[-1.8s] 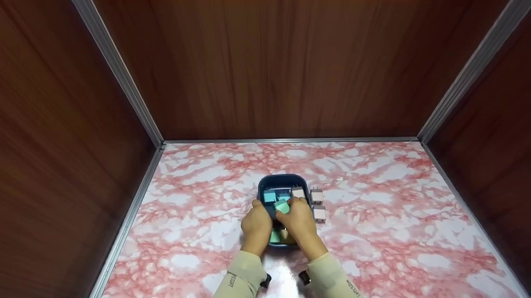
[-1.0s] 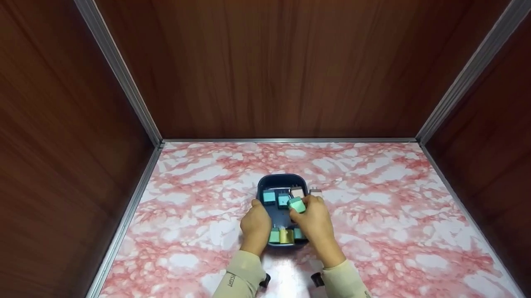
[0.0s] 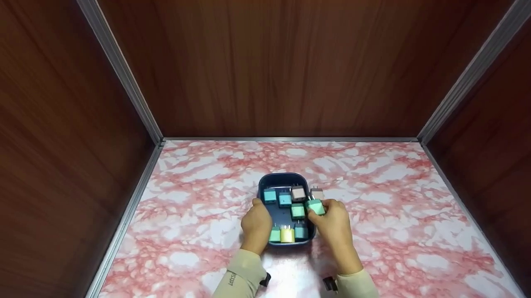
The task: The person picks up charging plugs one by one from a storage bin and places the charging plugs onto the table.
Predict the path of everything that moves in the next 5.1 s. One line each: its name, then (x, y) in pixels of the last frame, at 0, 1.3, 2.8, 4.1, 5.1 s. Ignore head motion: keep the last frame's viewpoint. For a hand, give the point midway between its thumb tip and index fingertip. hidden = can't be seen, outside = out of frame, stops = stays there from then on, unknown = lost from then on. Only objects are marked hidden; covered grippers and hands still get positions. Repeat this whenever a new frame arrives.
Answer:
mint green charging plug: (316, 207) (325, 217) (323, 226) (323, 230) (323, 231)
right hand: (320, 205) (329, 216) (328, 226) stops

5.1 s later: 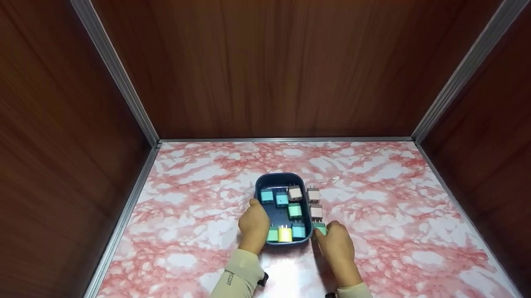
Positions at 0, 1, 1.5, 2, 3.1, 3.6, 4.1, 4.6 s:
right hand: (326, 226) (322, 211) (312, 207) (305, 201) (299, 192) (299, 190) stops

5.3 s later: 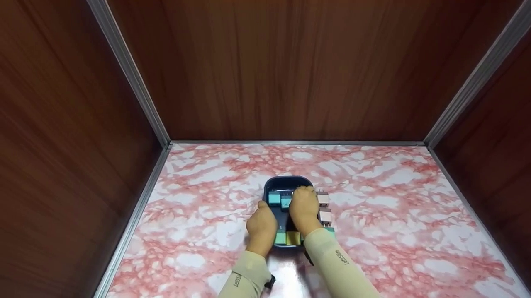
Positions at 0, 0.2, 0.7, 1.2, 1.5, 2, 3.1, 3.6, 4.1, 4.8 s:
pink charging plug: hidden hidden hidden hidden (295, 195) (295, 195) (296, 193) (299, 193) (309, 191) (322, 189)
right hand: (305, 191) (305, 192) (304, 192) (302, 192) (301, 191) (301, 191) (300, 192) (304, 191) (311, 189) (326, 187)

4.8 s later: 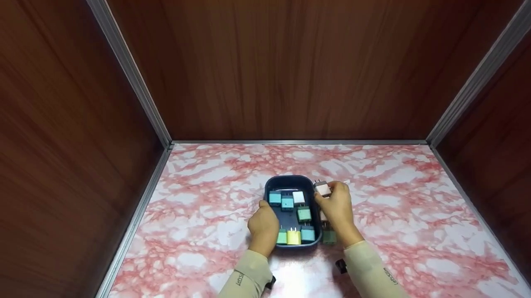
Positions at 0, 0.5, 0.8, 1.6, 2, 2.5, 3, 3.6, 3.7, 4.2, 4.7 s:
pink charging plug: (323, 189) (334, 188) (338, 189) (345, 192) (345, 192) (344, 196) stops
right hand: (326, 187) (339, 187) (343, 187) (349, 188) (348, 190) (347, 194) stops

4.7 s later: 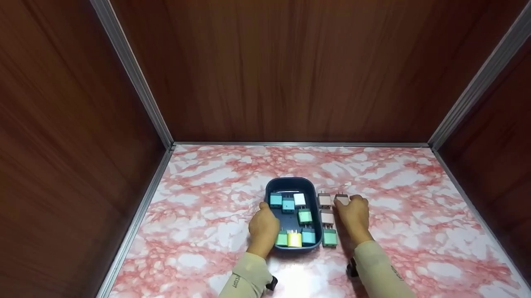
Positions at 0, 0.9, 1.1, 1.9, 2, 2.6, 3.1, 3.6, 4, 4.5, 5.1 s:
mint green charging plug: (304, 217) (304, 217) (304, 217) hidden hidden hidden (294, 216) (294, 216) (294, 214) (293, 211) (301, 210)
right hand: (347, 196) (319, 195) (309, 204) (306, 210) (306, 209) (303, 211) (301, 214) (301, 214) (301, 211) (298, 207) (305, 203)

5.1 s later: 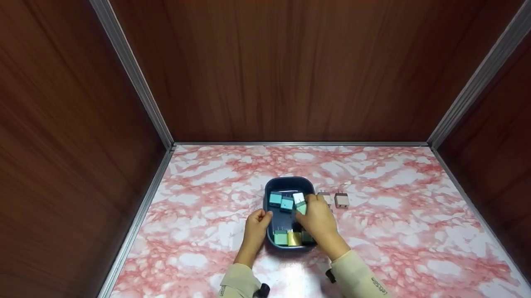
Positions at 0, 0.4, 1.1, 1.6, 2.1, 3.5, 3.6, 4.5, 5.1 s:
mint green charging plug: (301, 209) (307, 207) (319, 207) (326, 208) (337, 207) (344, 214) stops
right hand: (305, 202) (310, 202) (322, 202) (329, 202) (341, 201) (349, 209) stops

